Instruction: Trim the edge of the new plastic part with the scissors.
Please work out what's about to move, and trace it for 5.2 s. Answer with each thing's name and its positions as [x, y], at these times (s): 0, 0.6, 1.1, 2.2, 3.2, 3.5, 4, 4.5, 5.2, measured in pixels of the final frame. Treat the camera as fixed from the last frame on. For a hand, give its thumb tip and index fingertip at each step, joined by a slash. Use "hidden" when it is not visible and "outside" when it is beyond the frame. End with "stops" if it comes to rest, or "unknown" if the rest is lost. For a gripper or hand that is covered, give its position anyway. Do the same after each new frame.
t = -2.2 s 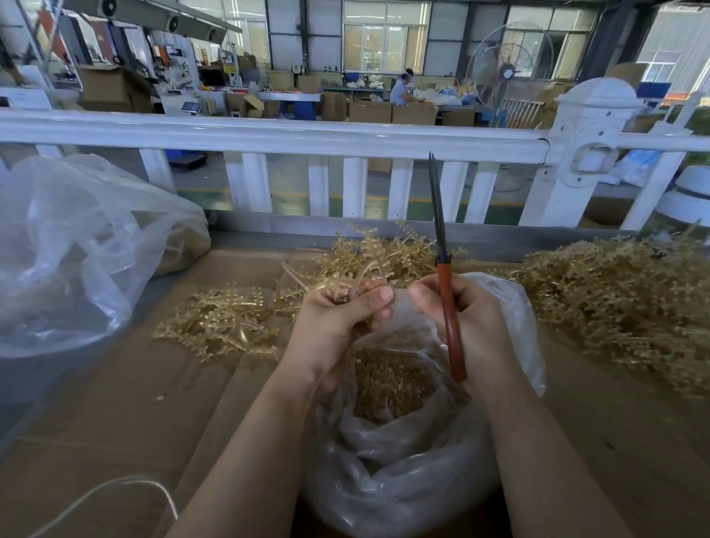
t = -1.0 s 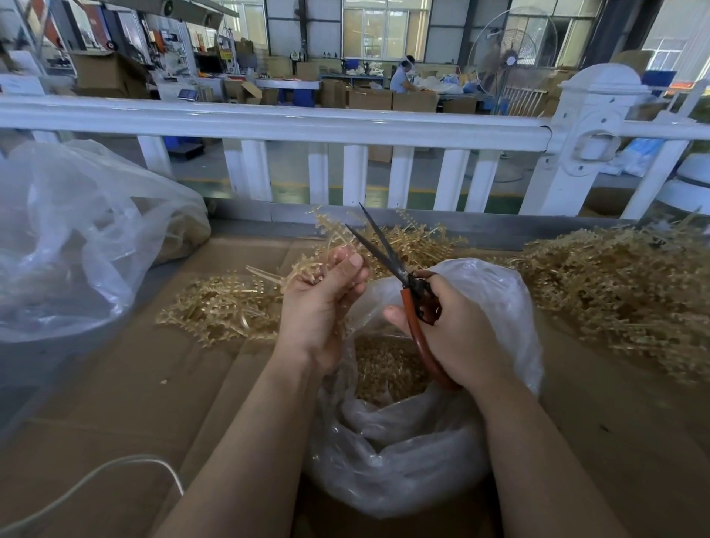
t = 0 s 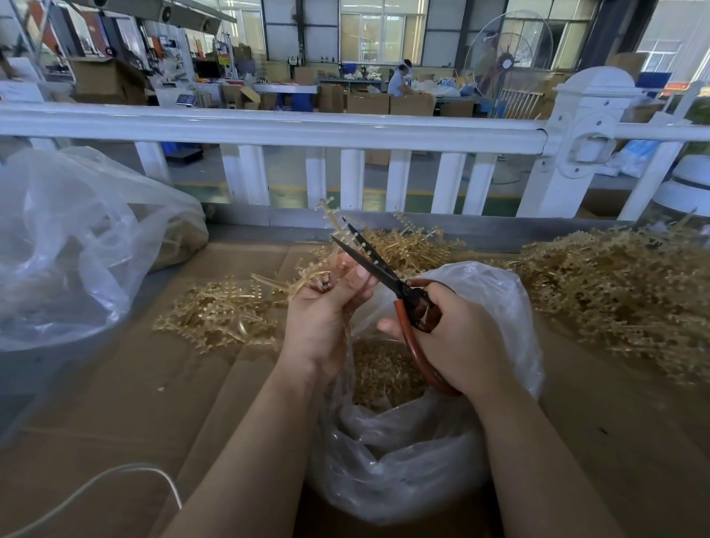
red-handled scissors: [406, 293] [406, 293] [407, 291] [409, 288] [419, 277] [431, 267] [447, 260] [428, 266] [414, 287]
gold plastic sprig: [328, 266] [328, 265] [333, 266] [336, 267] [336, 269] [357, 287] [386, 301] [391, 307] [373, 305]
left hand: [366, 274]/[362, 268] [363, 271]/[359, 263] [372, 278]/[373, 273] [379, 283]/[379, 277] [371, 278]/[367, 266] [406, 300]/[401, 287] [382, 270]/[380, 253] [396, 290]/[396, 291] [369, 281]/[374, 282]
right hand: [381, 319]/[400, 296] [378, 320]/[397, 301] [383, 315]/[405, 296] [384, 313]/[402, 294] [394, 298]/[409, 303] [400, 285]/[404, 290] [417, 289]/[417, 286] [404, 295]/[406, 294] [388, 312]/[406, 296]

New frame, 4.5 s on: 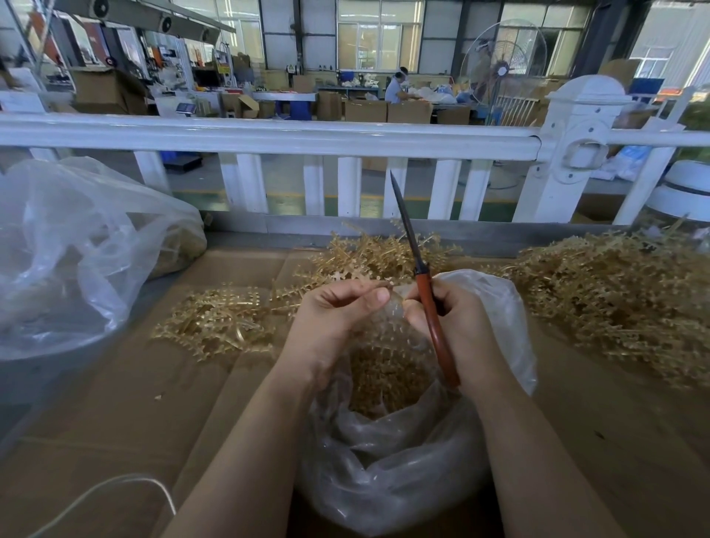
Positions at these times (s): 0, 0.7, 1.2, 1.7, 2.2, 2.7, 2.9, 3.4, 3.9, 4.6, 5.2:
red-handled scissors: [422, 273] [408, 294] [405, 303] [403, 303] [403, 303] [410, 299] [404, 304] stops
gold plastic sprig: [386, 314] [368, 312] [365, 313] [363, 313] [361, 312] [365, 309] [360, 313] [360, 311] [361, 312] [359, 305] [360, 303]
left hand: [390, 297]/[390, 298] [364, 288]/[369, 289] [357, 286]/[367, 291] [353, 289]/[364, 290] [354, 285]/[362, 292] [361, 289]/[357, 291] [355, 291]/[363, 292] [358, 287]/[363, 295] [363, 293]/[366, 296] [347, 278]/[362, 282] [355, 282]/[364, 293]
right hand: [398, 302]/[401, 301] [382, 319]/[400, 303] [381, 334]/[401, 304] [379, 334]/[399, 308] [376, 330]/[399, 308] [383, 320]/[408, 303] [381, 329]/[402, 307] [378, 330]/[400, 312] [375, 331]/[400, 308] [379, 329]/[394, 304] [379, 324]/[396, 302]

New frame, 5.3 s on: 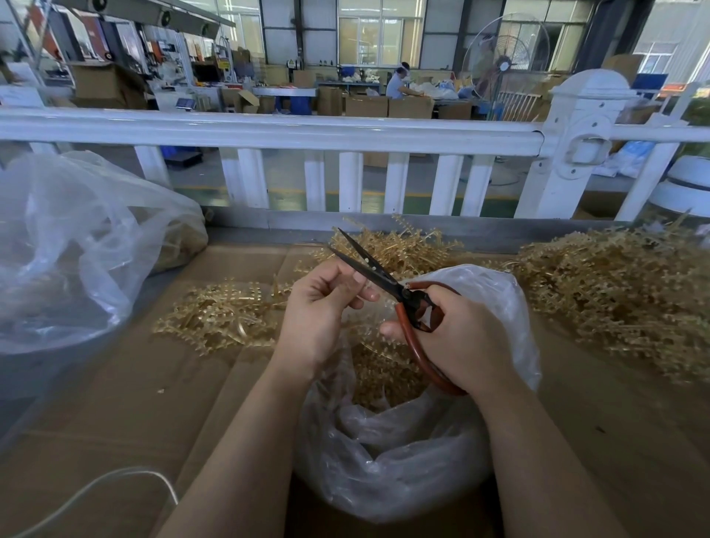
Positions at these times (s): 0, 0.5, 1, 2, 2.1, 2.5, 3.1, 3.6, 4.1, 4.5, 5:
red-handled scissors: [404, 295] [403, 296] [404, 296] [413, 286] [419, 280] [478, 254] [438, 265] [437, 264] [418, 281] [402, 294] [400, 296]
gold plastic sprig: [362, 298] [361, 298] [366, 301] [379, 308] [383, 309] [409, 302] [382, 298] [369, 285] [336, 278] [327, 268] [324, 264]
left hand: [357, 276]/[366, 289] [354, 272]/[369, 275] [364, 278]/[376, 282] [359, 272]/[370, 274] [370, 274]/[371, 269] [390, 304]/[373, 284] [387, 295]/[378, 295] [392, 294]/[391, 295] [364, 273]/[363, 277] [363, 278]/[360, 271] [361, 278]/[355, 267]
right hand: [381, 320]/[398, 296] [380, 320]/[396, 297] [378, 320]/[395, 295] [385, 308]/[393, 306] [391, 303]/[396, 303] [431, 269]/[434, 279] [398, 297]/[402, 291] [397, 297]/[401, 290] [390, 303]/[403, 300] [377, 322]/[395, 302] [376, 322]/[393, 298]

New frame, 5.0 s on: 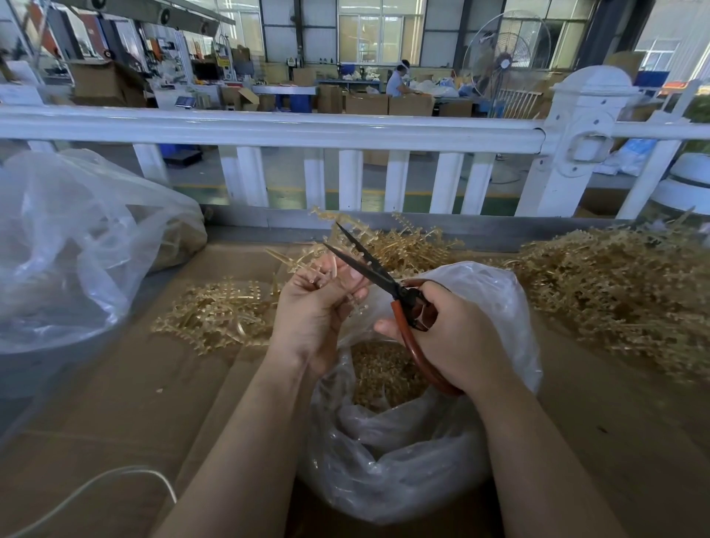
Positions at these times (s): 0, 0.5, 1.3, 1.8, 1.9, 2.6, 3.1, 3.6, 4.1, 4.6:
left hand: [363, 275]/[357, 264] [362, 274]/[355, 265] [364, 280]/[362, 274] [366, 288]/[363, 285] [370, 291]/[366, 289] [359, 268]/[363, 272] [352, 273]/[359, 281] [354, 272]/[357, 282] [349, 270]/[350, 278] [348, 269]/[347, 267]

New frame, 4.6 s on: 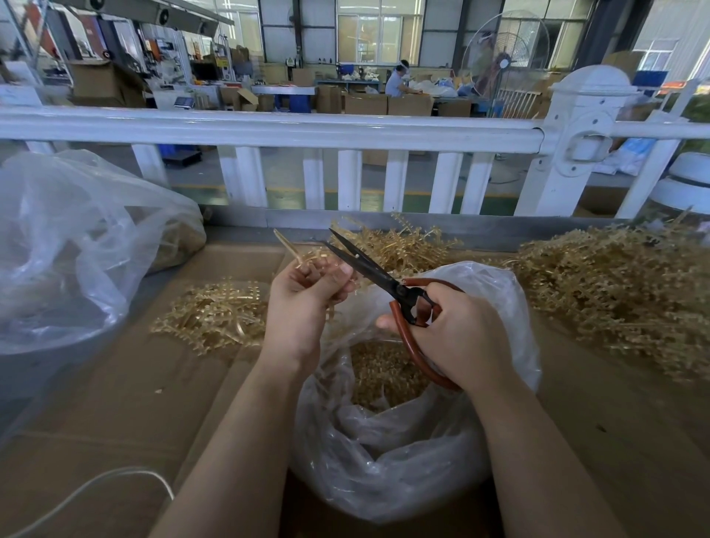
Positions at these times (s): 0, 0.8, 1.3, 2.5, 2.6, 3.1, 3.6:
gold plastic sprig: [318, 265] [318, 266] [327, 269] [334, 268] [333, 268] [335, 263] [348, 293]
left hand: [346, 269]/[345, 267] [343, 263]/[345, 263] [350, 275]/[349, 271] [355, 275]/[353, 277] [352, 275]/[354, 277] [350, 272]/[350, 275] [359, 303]/[354, 302]
right hand: [381, 310]/[398, 292] [380, 315]/[397, 300] [381, 313]/[408, 302] [381, 313]/[409, 309] [381, 315]/[406, 306] [384, 313]/[402, 298] [399, 308]/[417, 302]

